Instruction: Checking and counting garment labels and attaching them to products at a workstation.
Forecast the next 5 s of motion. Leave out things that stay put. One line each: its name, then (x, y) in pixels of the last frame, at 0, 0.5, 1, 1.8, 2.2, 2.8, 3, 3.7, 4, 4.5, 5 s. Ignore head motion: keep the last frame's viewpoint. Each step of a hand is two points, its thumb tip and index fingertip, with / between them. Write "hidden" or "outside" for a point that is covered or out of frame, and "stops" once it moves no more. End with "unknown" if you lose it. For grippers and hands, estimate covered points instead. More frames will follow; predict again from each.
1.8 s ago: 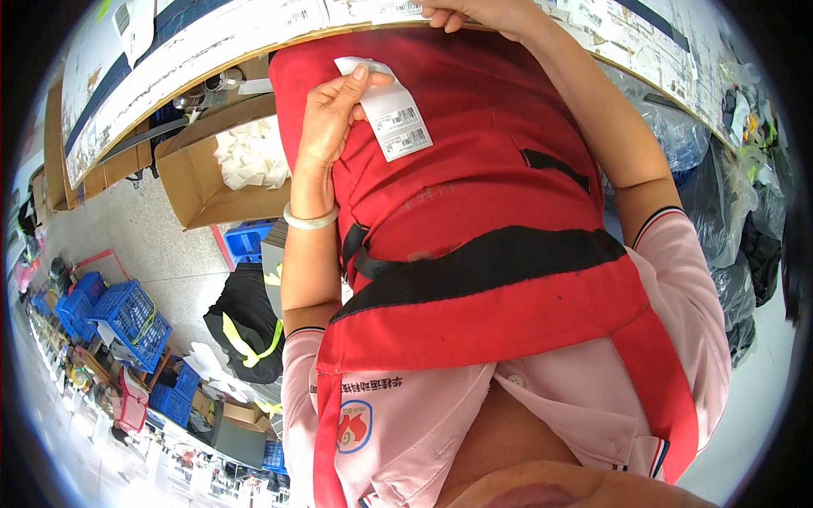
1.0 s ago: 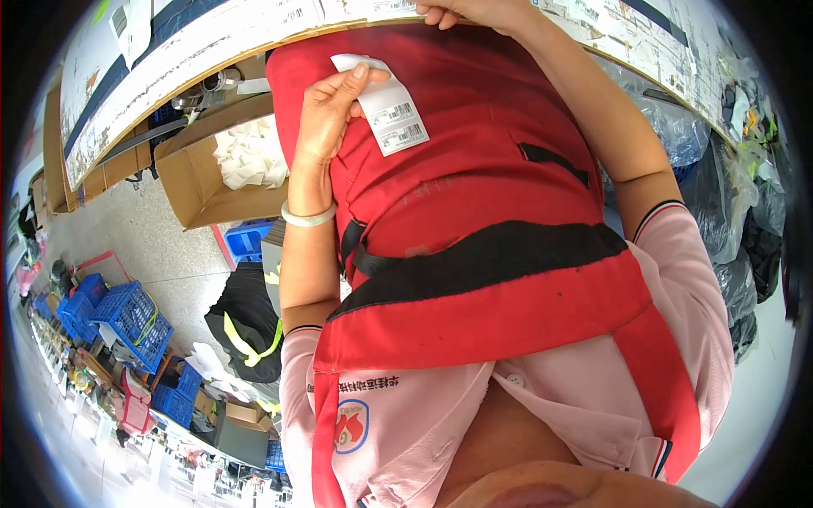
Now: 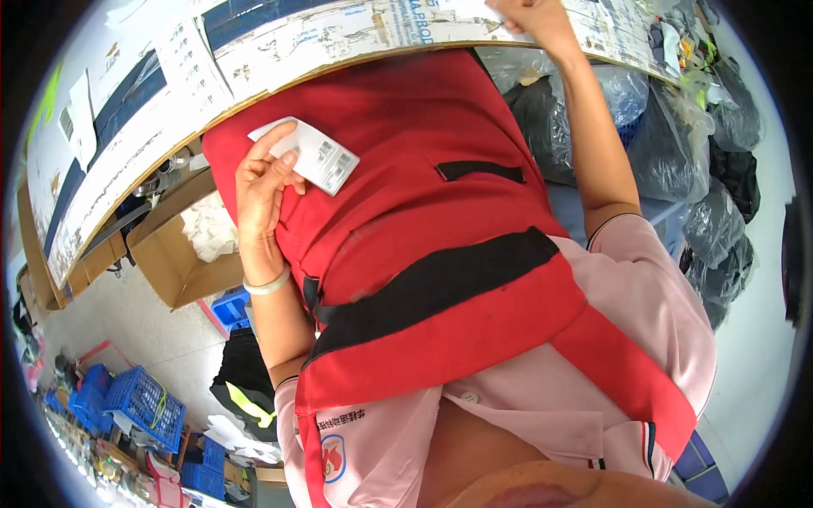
white barcode label: (305, 150) (286, 137) (272, 134) (300, 156) (301, 156) (301, 156) (301, 155) (300, 156) (299, 153) (296, 152) (205, 69)
white barcode label: (333, 171) (326, 150) (309, 149) (330, 53) (333, 53) hidden hidden hidden hidden (315, 51) (343, 43)
left hand: (290, 151)/(296, 128) (293, 148)/(298, 129) (297, 147)/(308, 142) (263, 139)/(297, 140) (264, 139)/(296, 138) (266, 138)/(296, 137) (267, 138)/(297, 137) (268, 138)/(296, 136) (266, 137)/(295, 135) (274, 139)/(291, 134) (190, 66)/(193, 45)
right hand: (488, 8)/(497, 9) (328, 142)/(336, 140) (310, 125)/(311, 121) (321, 37)/(318, 22) (314, 38)/(315, 38) (305, 51)/(312, 57) (304, 50)/(311, 55) (302, 55)/(308, 59) (307, 44)/(312, 51) (335, 38)/(336, 48) (369, 29)/(367, 40)

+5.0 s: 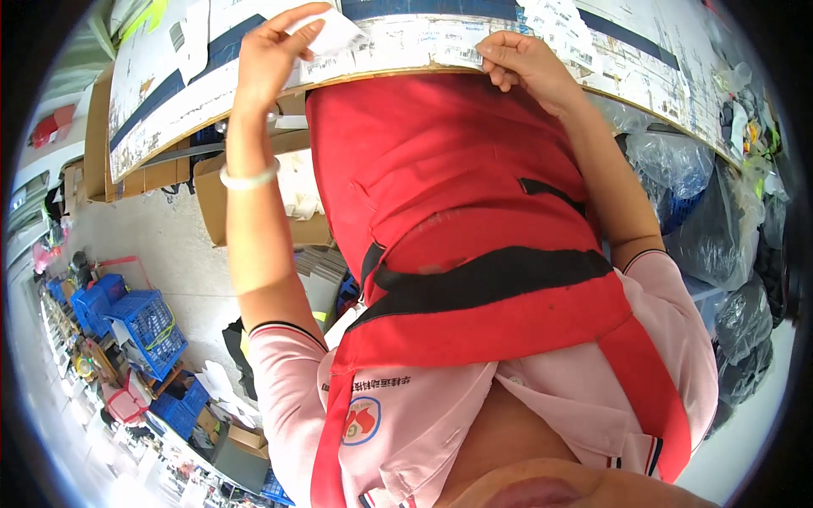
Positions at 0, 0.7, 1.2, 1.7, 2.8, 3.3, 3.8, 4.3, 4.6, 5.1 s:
white barcode label: (333, 33) (450, 70) (462, 105) (583, 55) hidden hidden hidden hidden hidden hidden
stack of white garment labels: (554, 25) (554, 25) (554, 25) (554, 25) (536, 13) (538, 17) (488, 30) stops
left hand: (321, 25)/(327, 9) (438, 72)/(439, 74) (443, 103)/(445, 108) (491, 85)/(490, 82) (533, 14)/outside (547, 30)/outside (489, 48)/(489, 8) (481, 47)/(473, 5) (480, 49)/(476, 9) (492, 45)/outside
right hand: (482, 45)/(478, 54) (503, 55)/(493, 50) (480, 96)/(473, 98) (572, 57)/(578, 45) (555, 43)/(562, 38) (552, 39)/(558, 28) (509, 53)/(508, 7) (486, 44)/outside (496, 53)/(491, 23) (494, 44)/(485, 9)

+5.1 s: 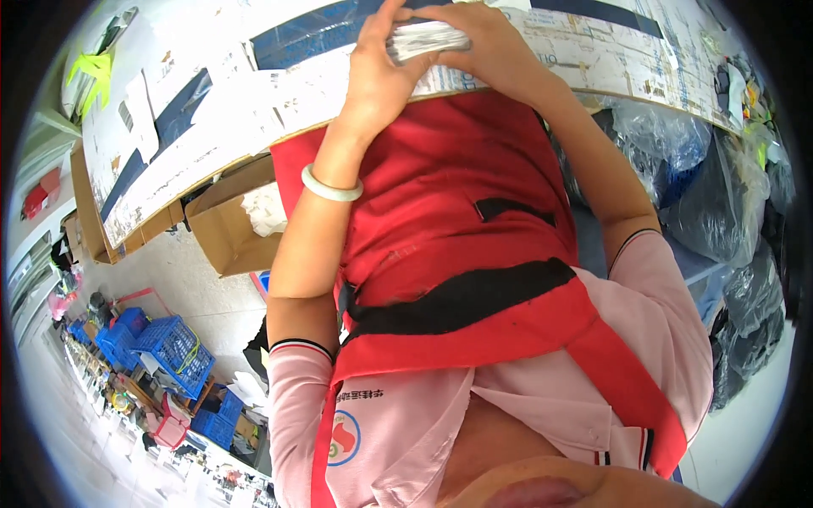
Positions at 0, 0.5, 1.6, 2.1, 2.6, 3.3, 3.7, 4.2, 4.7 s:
right hand: (438, 59)/(421, 18) (430, 95)/(401, 50) (429, 49)/(435, 44) (460, 13)/outside (425, 67)/(416, 18) outside (427, 68)/(414, 30) outside (438, 65)/(432, 29)

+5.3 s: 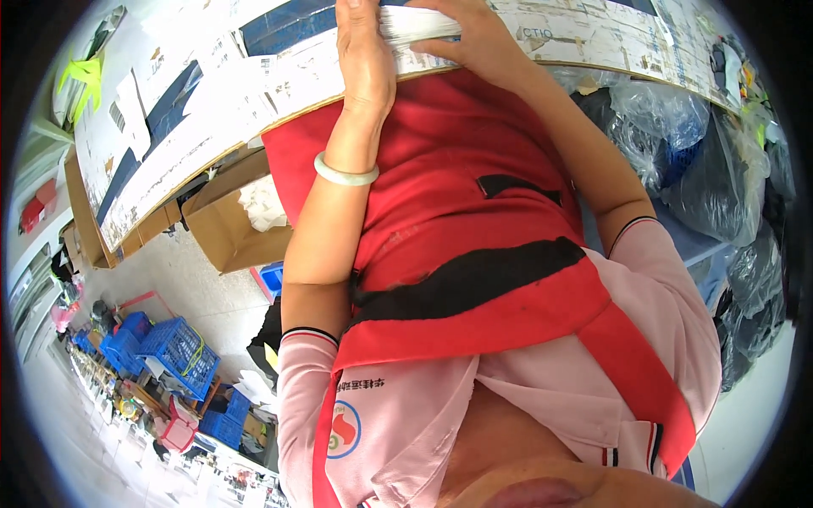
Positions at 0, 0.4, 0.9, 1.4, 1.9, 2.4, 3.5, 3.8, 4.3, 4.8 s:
stack of white garment labels: (414, 25) (417, 26) (427, 22) (441, 22) (384, 45) (390, 47) (372, 40) (363, 41) (355, 33) (368, 68)
left hand: outside (432, 51)/outside (428, 43)/(412, 3) (434, 43)/(432, 9) (386, 64)/(373, 33) (391, 65)/(380, 32) (381, 54)/(365, 25) (377, 59)/(359, 32) (372, 53)/(357, 27) (371, 83)/(357, 53)
right hand: (422, 46)/(417, 6) (423, 47)/(417, 5) outside outside outside outside outside outside outside (382, 62)/(380, 61)

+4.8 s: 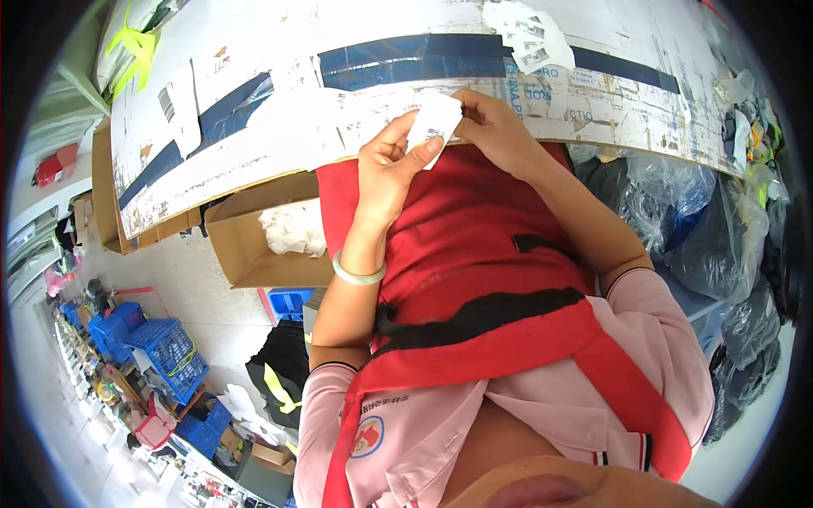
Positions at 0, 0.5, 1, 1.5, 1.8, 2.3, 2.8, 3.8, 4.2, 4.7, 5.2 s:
stack of white garment labels: (433, 127) (407, 177) (422, 176) (419, 169) (423, 167) (434, 134) (435, 156) (437, 137) (441, 125) (442, 97) (444, 102)
thin rubber band: (401, 48) (446, 168) (444, 176) (441, 184) (442, 187) hidden hidden hidden hidden hidden hidden
left hand: (438, 144)/(427, 111) (386, 193)/(425, 165) (442, 183)/(433, 150) (411, 173)/(422, 150) (418, 173)/(435, 155) (440, 147)/(431, 121) (435, 159)/(441, 135) (443, 145)/(438, 116) (451, 146)/(428, 100) (446, 117)/(436, 76) (452, 119)/(437, 70)
right hand: (445, 122)/(442, 121) (460, 152)/(459, 162) (443, 177)/(419, 173) (456, 195)/(453, 200) (452, 194)/(447, 197) (432, 211)/(432, 210) (453, 181)/(449, 180) (450, 136)/(447, 128) (454, 135)/(444, 119) (506, 43)/(486, 32) (479, 50)/(457, 38)

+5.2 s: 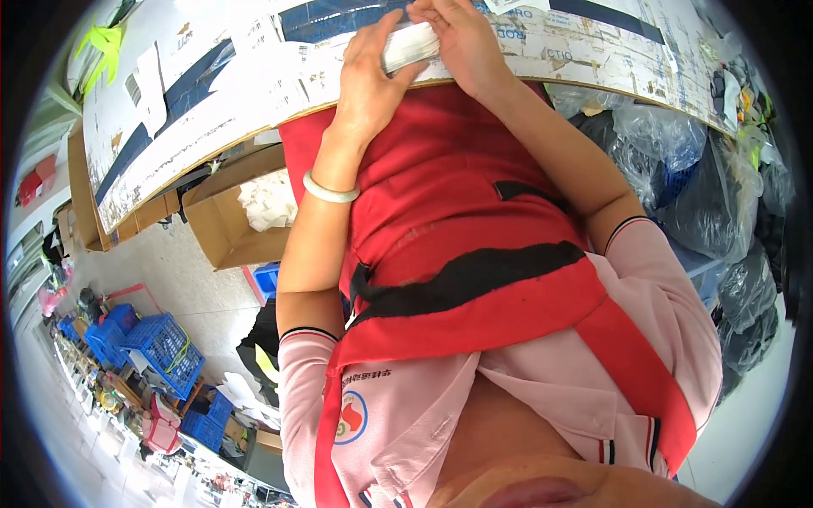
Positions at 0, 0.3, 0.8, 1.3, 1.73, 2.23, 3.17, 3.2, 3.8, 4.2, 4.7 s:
stack of white garment labels: (410, 46) (411, 47) (392, 55) (397, 53) (404, 54) (416, 45) (394, 68) (394, 69) (382, 91) (375, 79) (375, 111)
left hand: (421, 62)/(401, 14) (420, 62)/(381, 1) (319, 52)/(315, 28) (365, 39)/(335, 12) (403, 67)/(393, 32) (404, 63)/(397, 32) (393, 76)/(396, 55) (393, 76)/(392, 53) (371, 99)/(383, 74) (353, 85)/(373, 72) (348, 126)/(380, 100)
right hand: outside (408, 45)/(405, 14) (411, 67)/(401, 33) (410, 70)/(399, 34) (411, 68)/(404, 30) (434, 59)/(421, 26) (437, 28)/(405, 18) (443, 20)/(410, 11) (429, 91)/(422, 91) (426, 101)/(425, 113) (422, 103)/(410, 104)

